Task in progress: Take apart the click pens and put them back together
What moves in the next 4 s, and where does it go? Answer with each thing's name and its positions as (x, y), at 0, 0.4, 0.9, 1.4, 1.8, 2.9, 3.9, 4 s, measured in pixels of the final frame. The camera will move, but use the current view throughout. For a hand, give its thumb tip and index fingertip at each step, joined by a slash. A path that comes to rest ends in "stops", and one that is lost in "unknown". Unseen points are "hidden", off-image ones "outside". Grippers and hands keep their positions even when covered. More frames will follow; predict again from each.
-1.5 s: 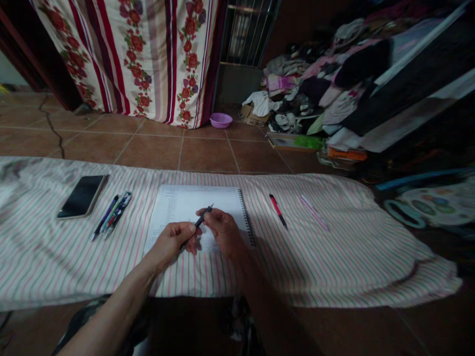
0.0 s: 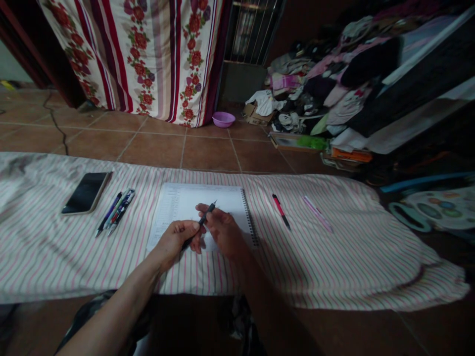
small silver pen tip cone: hidden hidden hidden hidden hidden (227, 214) (231, 201) (230, 202)
left hand: (202, 224)/(204, 237) (201, 223)/(202, 240) (201, 224)/(203, 237) (201, 224)/(203, 239) (202, 224)/(201, 241) (195, 223)/(195, 231) stops
right hand: (208, 213)/(200, 209) (204, 217)/(203, 214) (207, 216)/(202, 212) (206, 218)/(202, 213) (203, 217)/(202, 216) (236, 212)/(231, 206) (232, 204)/(229, 200) (232, 203)/(229, 200)

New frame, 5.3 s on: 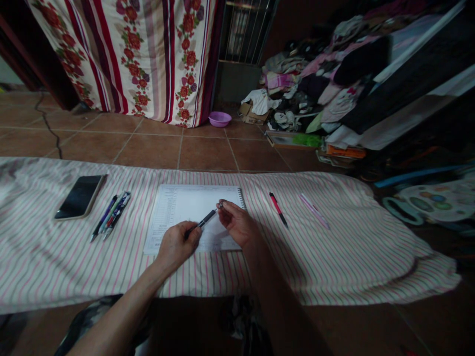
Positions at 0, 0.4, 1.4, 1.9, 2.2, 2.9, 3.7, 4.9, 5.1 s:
left hand: (201, 229)/(201, 234) (202, 229)/(202, 235) (199, 228)/(200, 232) (200, 228)/(200, 228) (200, 227)/(201, 227) (198, 227)/(199, 226) stops
right hand: (222, 203)/(223, 202) (221, 204)/(221, 203) (216, 207)/(216, 206) (217, 207)/(215, 206) (216, 207)/(215, 207) (214, 206)/(215, 211) (216, 208)/(213, 203) stops

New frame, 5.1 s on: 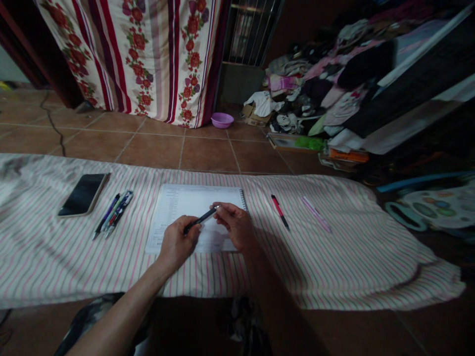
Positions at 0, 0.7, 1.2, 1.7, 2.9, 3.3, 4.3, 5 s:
black click pen: (200, 220) (200, 219) (195, 237) outside hidden hidden hidden hidden
small silver pen tip cone: (217, 208) (214, 209) (226, 224) hidden hidden hidden hidden hidden
left hand: (198, 225)/(200, 224) (195, 225)/(197, 222) (191, 258)/(189, 230) outside unknown
right hand: (217, 208)/(214, 205) (217, 208)/(214, 206) (231, 225)/(232, 222) unknown

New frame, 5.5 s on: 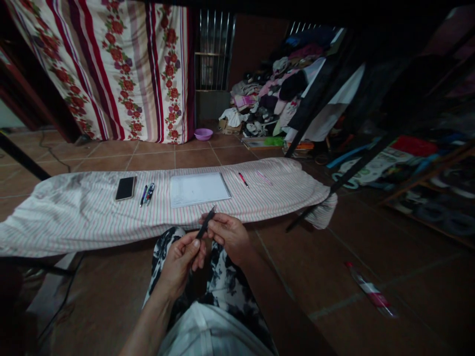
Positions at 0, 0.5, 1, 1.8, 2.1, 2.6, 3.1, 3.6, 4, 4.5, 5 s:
black click pen: (200, 234) (199, 237) (198, 236) (197, 237) (197, 238) (195, 237) (194, 237) stops
small silver pen tip cone: (214, 209) (211, 210) (210, 209) (208, 212) (208, 213) (204, 214) stops
left hand: (202, 240)/(208, 235) (200, 241)/(207, 237) (199, 239)/(207, 238) (200, 242)/(205, 236) (200, 243)/(203, 240) (198, 242)/(206, 240) (199, 242)/(204, 237) (198, 242)/(203, 238) (198, 244)/(202, 238) (195, 244)/(200, 241) (197, 244)/(202, 245)
right hand: (208, 222)/(204, 220) (201, 224)/(205, 225) (202, 225)/(199, 220) (198, 226)/(199, 223) (198, 227)/(200, 225) (199, 227)/(198, 225) (198, 226)/(194, 220) (196, 228)/(198, 227) (195, 230)/(195, 226) stops

